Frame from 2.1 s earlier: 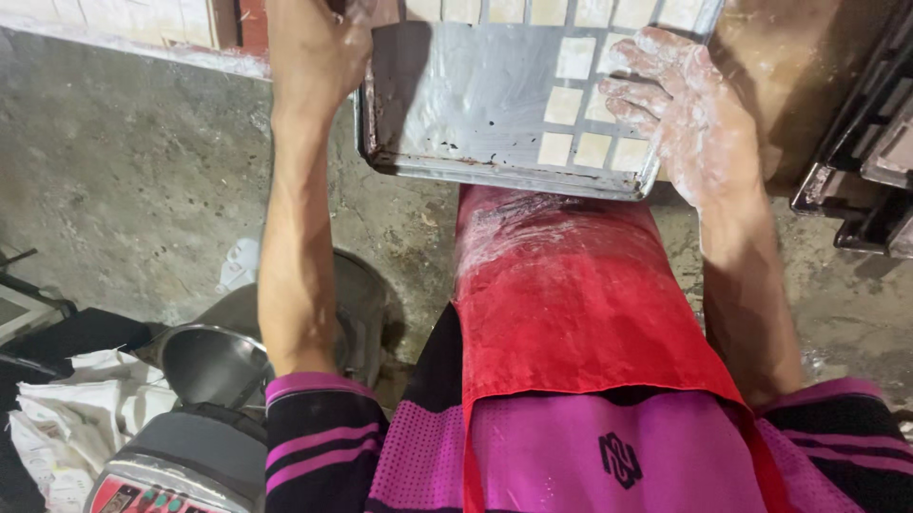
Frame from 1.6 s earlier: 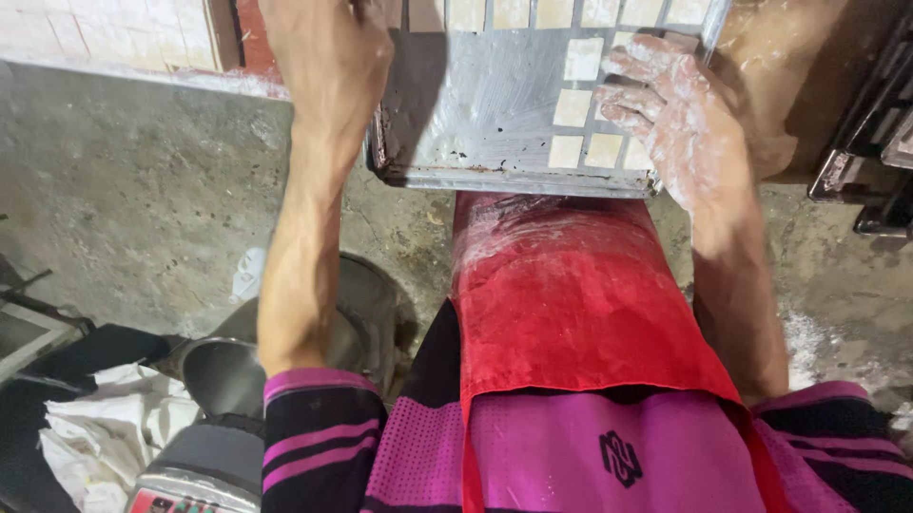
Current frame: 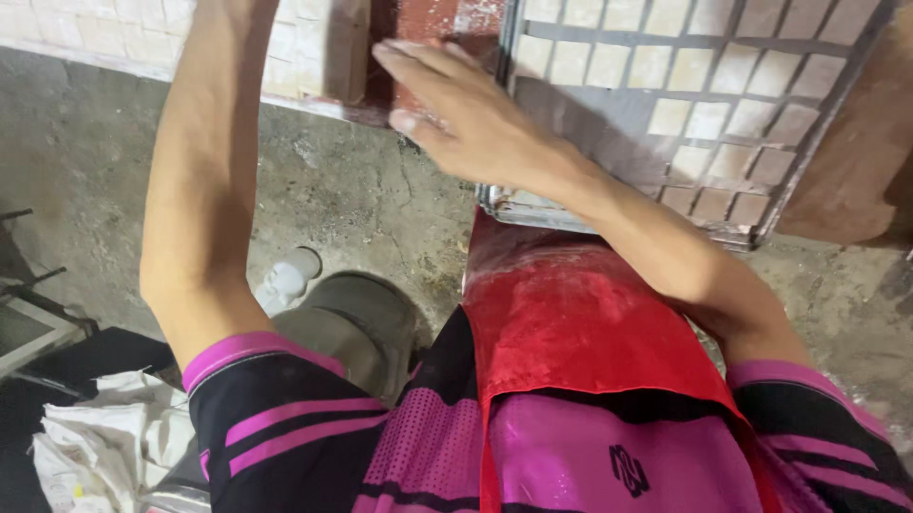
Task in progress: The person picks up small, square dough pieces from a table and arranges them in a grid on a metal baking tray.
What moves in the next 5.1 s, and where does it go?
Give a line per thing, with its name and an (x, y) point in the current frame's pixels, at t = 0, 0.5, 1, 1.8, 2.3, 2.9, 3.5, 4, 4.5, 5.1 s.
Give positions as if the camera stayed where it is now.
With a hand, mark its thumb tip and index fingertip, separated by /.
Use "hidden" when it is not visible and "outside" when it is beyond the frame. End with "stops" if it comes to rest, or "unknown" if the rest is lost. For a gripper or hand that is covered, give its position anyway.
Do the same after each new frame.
thick stack of dough squares: hidden hidden outside (551, 47) (616, 59) (582, 42) (270, 1) (411, 57) (561, 65) (536, 50)
few stacked dough squares: hidden hidden hidden hidden hidden hidden hidden hidden (893, 60) (889, 10)
right hand: (404, 117)/(389, 49) (366, 95)/(353, 19) (424, 15)/outside (620, 7)/(549, 4) (671, 45)/(623, 29) (639, 48)/(630, 22) outside outside outside outside

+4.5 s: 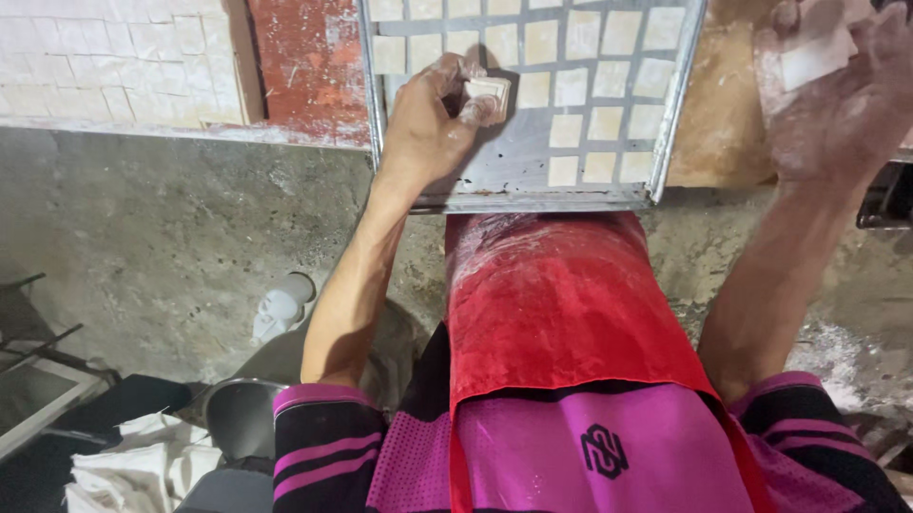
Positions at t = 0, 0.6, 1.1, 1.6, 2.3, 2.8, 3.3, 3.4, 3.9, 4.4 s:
thick stack of dough squares: (486, 100) (464, 85) (453, 79) (426, 75) (529, 117) (519, 138) (507, 124) (516, 133) hidden hidden
few stacked dough squares: (816, 57) (795, 15) (781, 16) (786, 26) (779, 23) (673, 63) (618, 120) (639, 116) (617, 114) (583, 86)
left hand: (481, 103)/(476, 85) (448, 89)/(448, 83) (435, 81)/(432, 77) (412, 83)/(418, 78) (514, 122)/(514, 112) (520, 138)/(505, 118) (494, 118)/(498, 107) (503, 129)/(503, 113) (555, 115)/(534, 91) (498, 141)/(496, 126)
right hand: (883, 35)/(855, 20) outside outside outside outside (714, 26)/(656, 30) (635, 74)/(590, 73) (655, 73)/(612, 65) (672, 55)/(601, 55) (611, 59)/(564, 52)

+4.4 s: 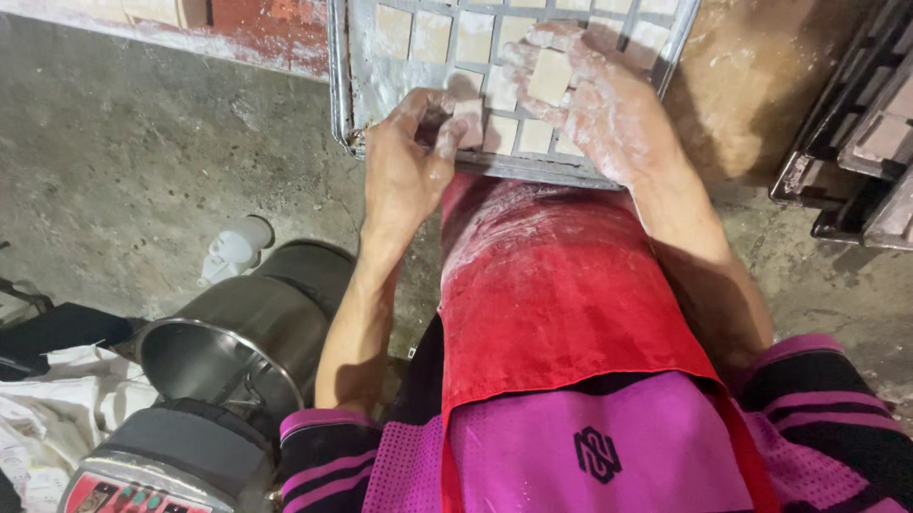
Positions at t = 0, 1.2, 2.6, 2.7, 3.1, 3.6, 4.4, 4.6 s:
small stack of dough squares: hidden hidden hidden hidden (473, 107) (584, 65) (527, 72) (503, 80)
left hand: (457, 122)/(456, 105) (410, 111)/(414, 93) unknown
right hand: (581, 51)/(537, 34) (568, 65)/(541, 41) (558, 74)/(538, 50) (557, 65)/(533, 38) (512, 94)/(485, 68) (618, 48)/(594, 30) (609, 44)/(546, 25) (550, 82)/(537, 33)

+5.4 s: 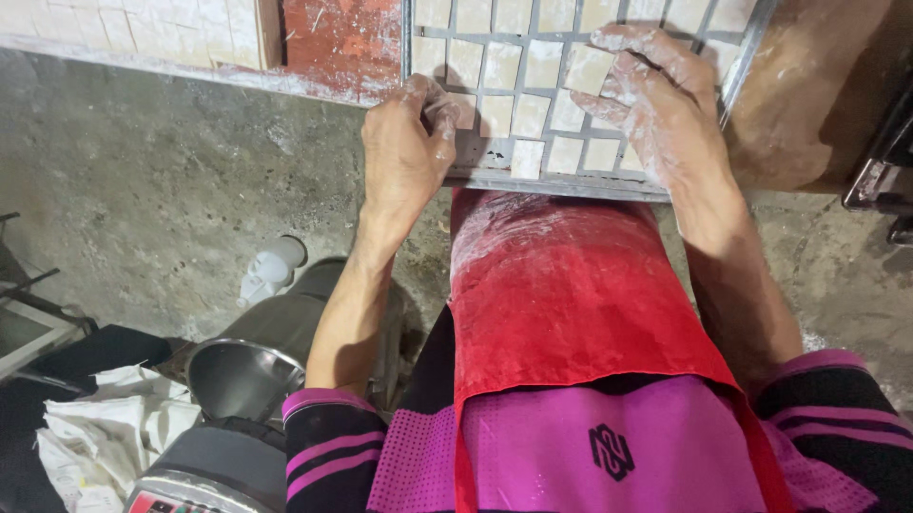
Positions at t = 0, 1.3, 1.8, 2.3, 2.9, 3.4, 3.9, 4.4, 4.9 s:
metal baking tray with dough squares: (573, 86) (573, 86) (573, 86) (573, 86) (573, 86) outside outside outside outside
small stack of dough squares: (589, 70) (506, 121) (464, 147) (476, 171) (476, 171) (476, 171) (476, 171) hidden hidden
left hand: (445, 111)/(438, 101) (498, 131)/(493, 95) (442, 152)/(433, 131) (429, 141)/(425, 119) (559, 95)/outside (524, 54)/outside (511, 64)/(487, 38) (464, 21)/(424, 11) (505, 3)/outside
right hand: (626, 59)/(607, 34) (556, 86)/(531, 59) (608, 65)/(583, 42) (699, 20)/outside (591, 106)/(640, 15) (824, 58)/(882, 33) (821, 76)/(788, 90) (759, 82)/(726, 76) (776, 87)/(738, 81)

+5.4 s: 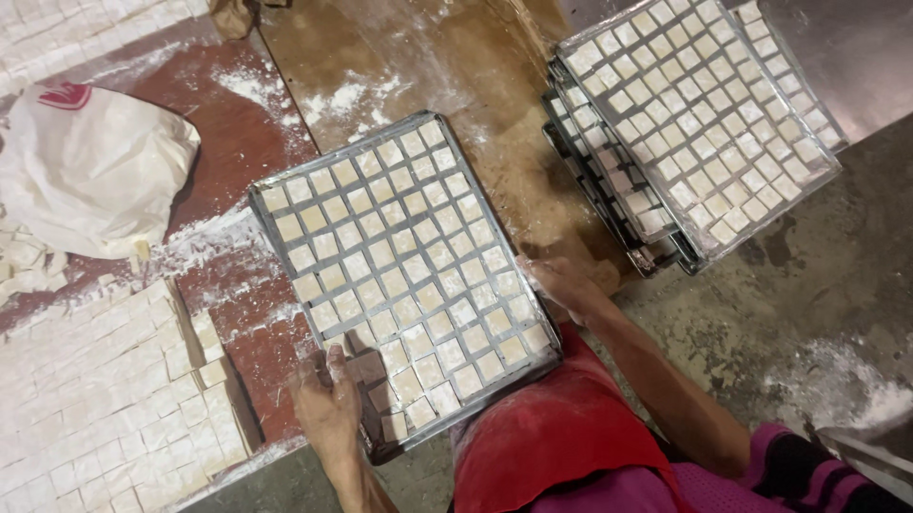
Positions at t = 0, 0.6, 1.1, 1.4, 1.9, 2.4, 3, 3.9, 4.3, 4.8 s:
metal baking tray with dough squares: (404, 278) (404, 253) (500, 173) (545, 165) (668, 319) hidden hidden hidden hidden hidden
empty metal baking tray: hidden (241, 288) (241, 288) (241, 288) (405, 287) (296, 376) stops
stack of dough squares: hidden hidden hidden hidden hidden hidden hidden (306, 334) (290, 395) (261, 424)
left hand: (333, 351)/(315, 357) (292, 359)/(279, 361) (370, 119)/(381, 151) (412, 108)/(397, 135) (313, 297)/(308, 282) (226, 317)/(230, 306) (215, 354)/(215, 345) (200, 363)/(206, 359) (241, 378)/(228, 382) (207, 355)/(213, 355)
right hand: (527, 264)/(526, 275) (540, 247)/(523, 248) (565, 234)/(542, 236) (608, 255)/(586, 250) (592, 319)/(581, 298) (430, 393)/(408, 370) (366, 358)/(364, 339) (279, 302)/(282, 313) (271, 402)/(259, 395) (250, 434)/(226, 410)

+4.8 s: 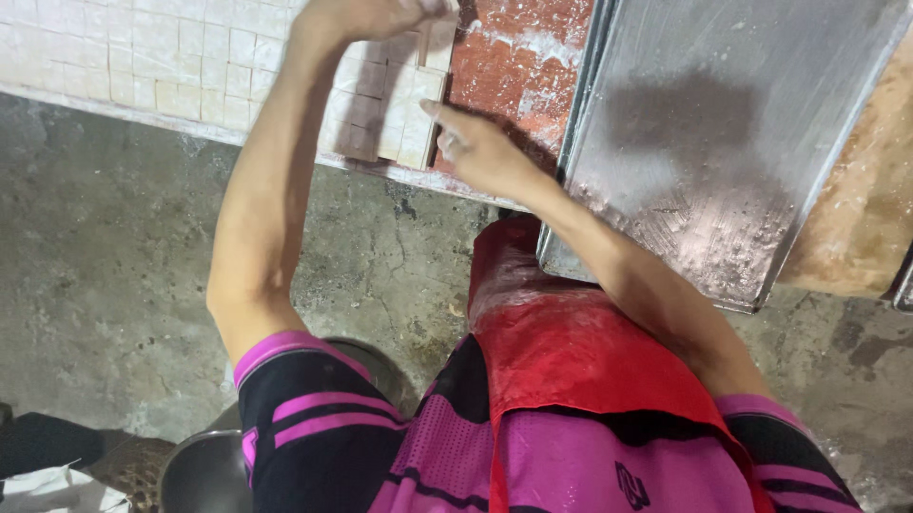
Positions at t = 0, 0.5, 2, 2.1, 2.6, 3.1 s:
stack of dough squares: (454, 143) (502, 110) (538, 113) (546, 105) (462, 167) (438, 171)
left hand: (442, 10)/(440, 17) (487, 88)/(503, 79) (518, 123)/(532, 86) (544, 112)/(563, 64) (391, 106)/(407, 85) (402, 99)/(412, 91)
right hand: (444, 143)/(426, 94) (535, 49)/(486, 82) (579, 44)/(518, 45) (588, 49)/(530, 47) (443, 190)/(431, 128) (422, 201)/(413, 147)

